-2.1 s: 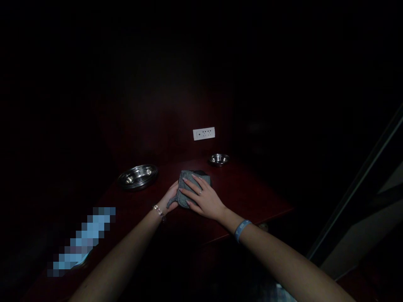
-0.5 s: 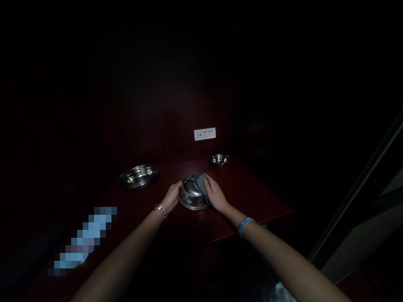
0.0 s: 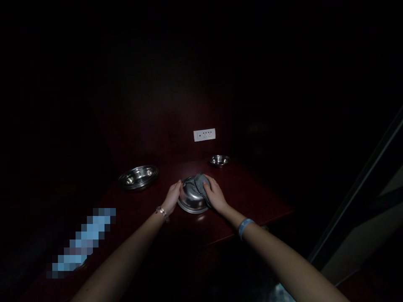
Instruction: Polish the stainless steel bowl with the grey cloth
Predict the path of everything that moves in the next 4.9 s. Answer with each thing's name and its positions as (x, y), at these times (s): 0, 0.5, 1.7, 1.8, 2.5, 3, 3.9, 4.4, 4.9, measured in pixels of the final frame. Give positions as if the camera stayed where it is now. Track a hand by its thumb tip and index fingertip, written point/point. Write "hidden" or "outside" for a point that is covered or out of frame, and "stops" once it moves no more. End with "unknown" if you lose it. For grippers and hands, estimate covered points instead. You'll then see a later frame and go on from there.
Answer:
stainless steel bowl: (193, 195) (191, 191) (196, 185) (197, 184) (196, 185) (194, 187) (188, 190) (192, 188) hidden
grey cloth: (201, 185) (197, 180) (186, 192) (187, 194) (189, 191) (193, 186) (195, 188) (190, 192) (190, 191)
right hand: (204, 181)/(202, 174) (199, 178)/(198, 168) (186, 205)/(179, 194) (189, 208)/(180, 198) (189, 203)/(182, 188) (186, 198)/(190, 172) (191, 198)/(198, 176) (187, 207)/(184, 186) (188, 204)/(183, 185)

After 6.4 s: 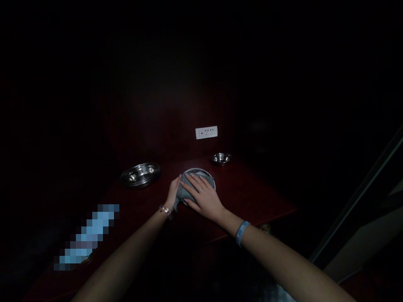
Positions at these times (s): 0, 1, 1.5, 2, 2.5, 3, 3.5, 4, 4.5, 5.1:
stainless steel bowl: (198, 185) (194, 189) (193, 189) (193, 189) (191, 185) (197, 180) (193, 170) (190, 169) (192, 169) (204, 168)
grey cloth: (188, 188) (201, 180) (204, 183) (204, 182) (203, 181) (204, 188) (207, 183) (203, 181) (204, 180) (210, 184)
left hand: (186, 175)/(187, 179) (184, 174)/(187, 181) (181, 173)/(185, 182) (181, 173)/(185, 182) (178, 171)/(182, 182) (190, 183)/(186, 191) (192, 188)/(198, 184) (189, 185)/(200, 179) (193, 186)/(199, 183) (196, 189)/(197, 175)
right hand: (186, 200)/(181, 183) (202, 179)/(200, 168) (205, 178)/(203, 170) (206, 178)/(203, 171) (206, 177)/(204, 171) (210, 176)/(199, 176) (216, 175)/(206, 174) (209, 173)/(206, 169) (205, 175)/(209, 165) (209, 177)/(211, 175)

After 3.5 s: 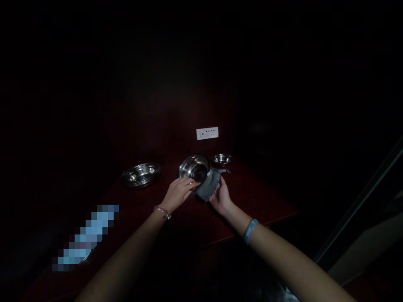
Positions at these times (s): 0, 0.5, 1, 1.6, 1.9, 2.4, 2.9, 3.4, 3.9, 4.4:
stainless steel bowl: (195, 171) (192, 170) (194, 170) (206, 169) (203, 169) (199, 173) (198, 172) (200, 173) stops
left hand: (194, 189)/(199, 185) (190, 186)/(201, 180) (195, 187)/(200, 184) (197, 190)/(199, 176) (196, 183)/(186, 168) (194, 184)/(197, 180) stops
right hand: (218, 176)/(207, 175) (211, 174)/(207, 170) (207, 176)/(211, 166) (211, 178)/(212, 176) (210, 177)/(210, 176) (208, 179)/(210, 175) (211, 178)/(208, 177) (208, 178)/(209, 176) (207, 180)/(206, 181) (207, 179)/(206, 186)

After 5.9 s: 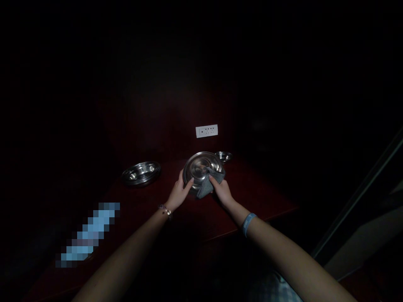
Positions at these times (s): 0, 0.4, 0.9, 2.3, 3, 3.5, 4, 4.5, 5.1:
left hand: (194, 179)/(190, 168) (198, 186)/(197, 177) (188, 175)/(192, 176) unknown

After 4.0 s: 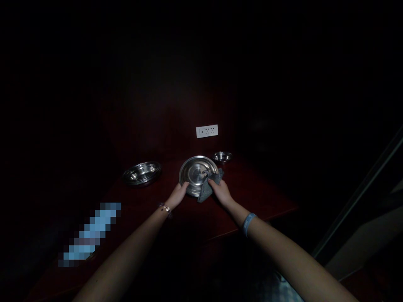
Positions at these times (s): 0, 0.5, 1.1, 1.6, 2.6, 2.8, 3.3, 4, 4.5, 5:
left hand: (188, 180)/(191, 179) (190, 181)/(193, 179) (192, 179)/(194, 179) (192, 180)/(195, 178) (196, 184)/(197, 178) (195, 185)/(197, 180) (194, 185)/(197, 180) (196, 185)/(196, 176) (189, 182)/(190, 173) (192, 179)/(188, 168)

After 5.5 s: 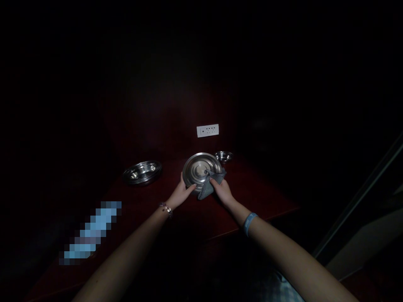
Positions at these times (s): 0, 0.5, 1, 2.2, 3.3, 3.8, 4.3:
stainless steel bowl: (202, 172) (201, 173) (199, 175) (205, 170) (209, 167) (205, 169) (200, 174)
left hand: (196, 183)/(188, 168) (191, 181)/(189, 167) (190, 177)/(190, 171) (201, 189)/(197, 179) (198, 185)/(196, 179) (198, 185)/(196, 179) (194, 181)/(196, 179)

